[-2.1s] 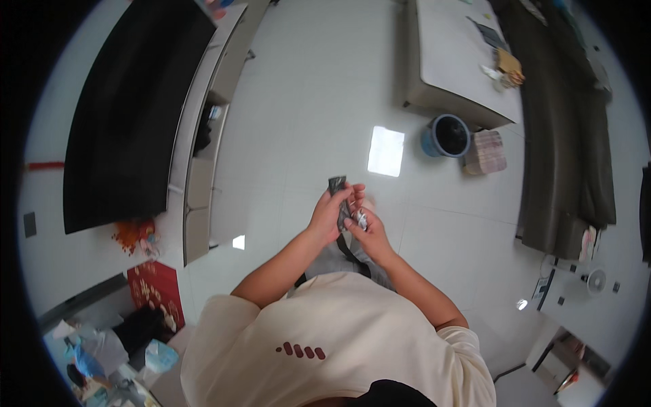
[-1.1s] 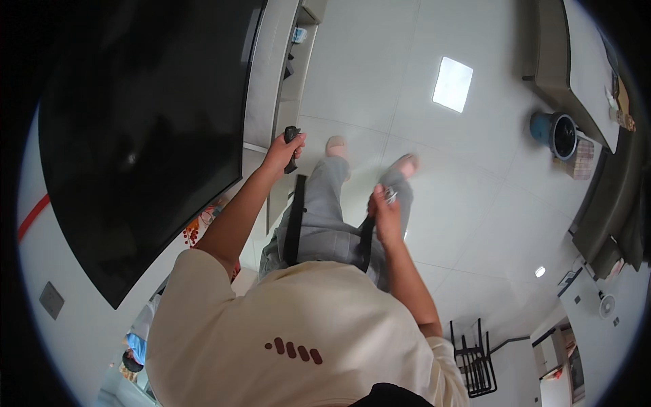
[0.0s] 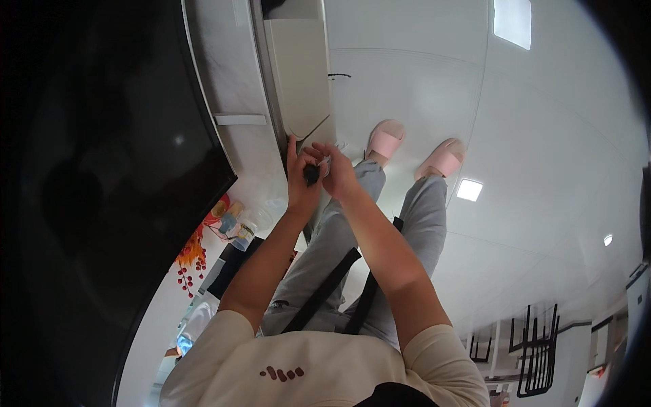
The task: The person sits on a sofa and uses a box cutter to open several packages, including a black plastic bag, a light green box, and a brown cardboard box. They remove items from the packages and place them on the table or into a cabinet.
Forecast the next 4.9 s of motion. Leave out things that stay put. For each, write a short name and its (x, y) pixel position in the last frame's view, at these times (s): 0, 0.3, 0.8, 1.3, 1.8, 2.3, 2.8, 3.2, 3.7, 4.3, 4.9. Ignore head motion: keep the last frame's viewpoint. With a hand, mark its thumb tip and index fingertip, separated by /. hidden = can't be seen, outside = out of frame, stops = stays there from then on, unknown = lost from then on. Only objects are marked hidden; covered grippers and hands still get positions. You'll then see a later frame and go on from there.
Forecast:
roll of black garbage bags: (311, 173) (307, 168) (306, 171) (303, 176) (330, 153) (362, 135) (322, 133) (314, 132) (336, 138) (367, 168) (332, 173)
coiled white cable: (325, 162) (326, 154) (310, 137) (292, 137) (348, 138) (401, 111) (433, 56) (441, 52) (451, 48) (369, 119) (323, 136)
beige cabinet door: (302, 73) (302, 73) (302, 73) (298, 71) (322, 75) (342, 60) (309, 29) (280, 24) hidden hidden hidden
beige cabinet door: (317, 212) (317, 212) (317, 212) (317, 212) (317, 212) (317, 212) (317, 212) (317, 212) (318, 196) (371, 144) (351, 162)
left hand: (323, 164)/(314, 160) (323, 164)/(317, 162) (317, 164)/(314, 162) (314, 171)/(312, 167) (345, 153)/(342, 147) (377, 136)/(372, 133) (315, 114)/(321, 112) (306, 118)/(309, 113) (335, 143)/(324, 130) (368, 162)/(362, 164) (324, 162)/(330, 159)
right hand: (330, 142)/(315, 144) (329, 133)/(317, 134) (300, 147)/(305, 116) (298, 142)/(292, 120) (344, 142)/(346, 121) (400, 103)/(400, 87) (430, 52)/(426, 35) (429, 33)/(433, 18) (433, 31)/(449, 12) (371, 129)/(370, 113) (333, 142)/(325, 127)

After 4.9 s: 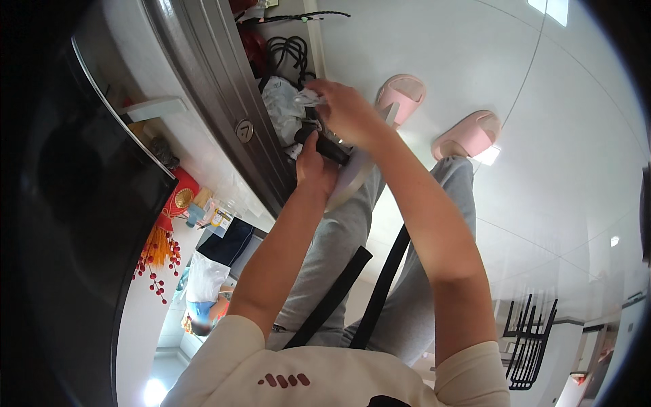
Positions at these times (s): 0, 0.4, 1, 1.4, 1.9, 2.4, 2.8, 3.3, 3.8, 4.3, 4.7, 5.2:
roll of black garbage bags: (323, 146) (301, 139) (311, 141) (309, 129) (334, 132) (334, 131) (331, 126) (335, 124) (326, 129) (326, 130) (324, 135) (322, 142)
coiled white cable: (308, 99) (322, 98) (337, 97) (327, 95) (334, 89) (365, 54) (341, 71) (317, 91) (318, 87) (315, 88) (325, 74) (334, 67)
black cord: (287, 56) (287, 56) (308, 62) (303, 62) (309, 63) (350, 64) (324, 95) (343, 52) (343, 58) (338, 57) (330, 56) (318, 56)
white plastic bag: (283, 107) (278, 87) (289, 93) (282, 93) (288, 98) (295, 101) (296, 97) (292, 94) (290, 93) (289, 94) (291, 92) (283, 96)
left hand: (312, 131)/(322, 125) (326, 136)/(316, 127) (305, 126)/(293, 121) (320, 130)/(304, 115) (316, 141)/(322, 120) (320, 140)/(325, 120) (317, 135)/(325, 114) (319, 129)/(321, 112) (312, 133)/(314, 117) (316, 128)/(313, 125) (312, 134)/(310, 130) (307, 142)/(304, 138)
right hand: (322, 107)/(310, 85) (276, 127)/(265, 113) (333, 106)/(325, 93) (321, 108)/(322, 90) (324, 96)/(326, 90) (358, 57)/(357, 50) (335, 107)/(338, 99) (322, 97)/(321, 86) (326, 94)/(321, 79) (323, 96)/(318, 86) (327, 81)/(327, 69) (312, 102)/(308, 75)

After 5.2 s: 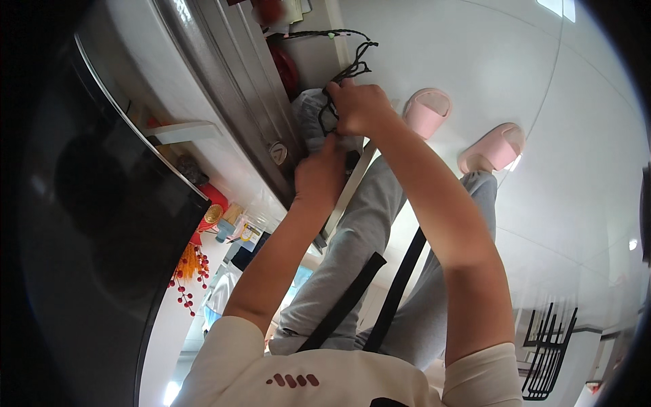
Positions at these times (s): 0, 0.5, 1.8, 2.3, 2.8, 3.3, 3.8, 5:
roll of black garbage bags: (352, 160) (349, 169) (350, 162) (320, 153) (329, 136) (318, 96) (407, 36) (407, 77)
beige cabinet door: (353, 183) (353, 183) (353, 183) (353, 183) (353, 183) (353, 183) (363, 113) (337, 153)
black cord: (347, 75) (345, 92) (358, 77) (328, 111) (314, 94) stops
left hand: (337, 160)/(335, 156) (331, 176)/(332, 167) (334, 169)/(335, 156) (334, 156)/(320, 137) (338, 148)/(332, 126) (329, 107)/(316, 97) (374, 164)/(381, 134) (383, 123)/(382, 92)
right hand: (341, 120)/(336, 93) (355, 92)/(362, 63) (334, 137)/(331, 137) (342, 121)/(341, 114) (309, 140)/(302, 138) (318, 100)/(321, 87) (390, 45)/(393, 45) (421, 87)/(421, 85)

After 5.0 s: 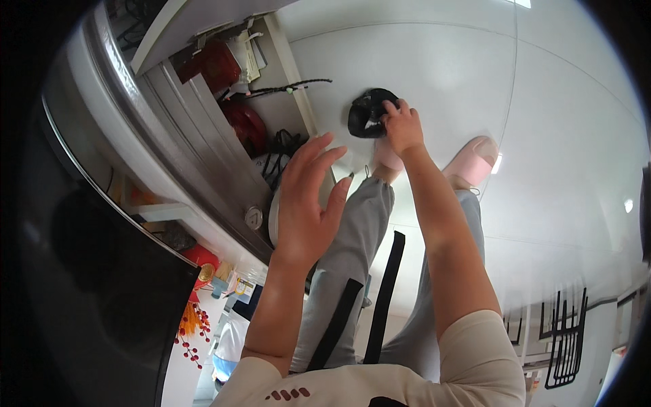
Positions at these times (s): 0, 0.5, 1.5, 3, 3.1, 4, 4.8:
roll of black garbage bags: (372, 112) (402, 113) (452, 178) (556, 348) (560, 350) (456, 111) (489, 60)
beige cabinet door: (203, 17) outside (246, 89) (230, 94) stops
right hand: (387, 120)/(388, 117) (414, 134)/(416, 118) (476, 199)/(465, 192) (553, 354)/(571, 324) (560, 360)/(576, 332) (485, 150)/(488, 145) (512, 69)/(523, 59)

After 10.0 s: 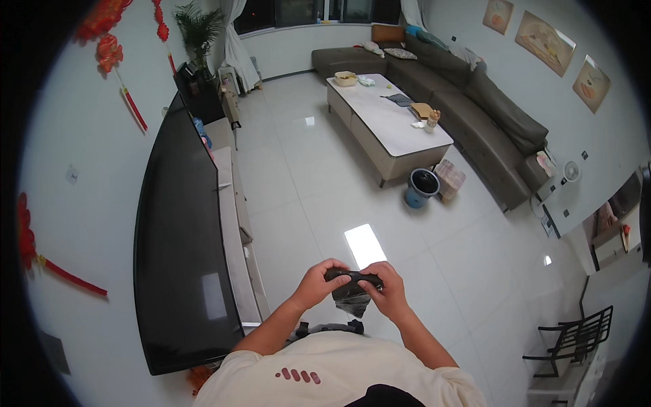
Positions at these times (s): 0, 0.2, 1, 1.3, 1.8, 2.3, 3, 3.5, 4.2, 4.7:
left hand: (348, 278)/(347, 270) (350, 279)/(350, 269) (356, 283)/(355, 270) (346, 283)/(349, 280) (349, 278)/(350, 272) (356, 289)/(353, 271) (350, 284)/(341, 275) (354, 278)/(346, 263) (358, 281)/(359, 268) (343, 269)/(348, 247)

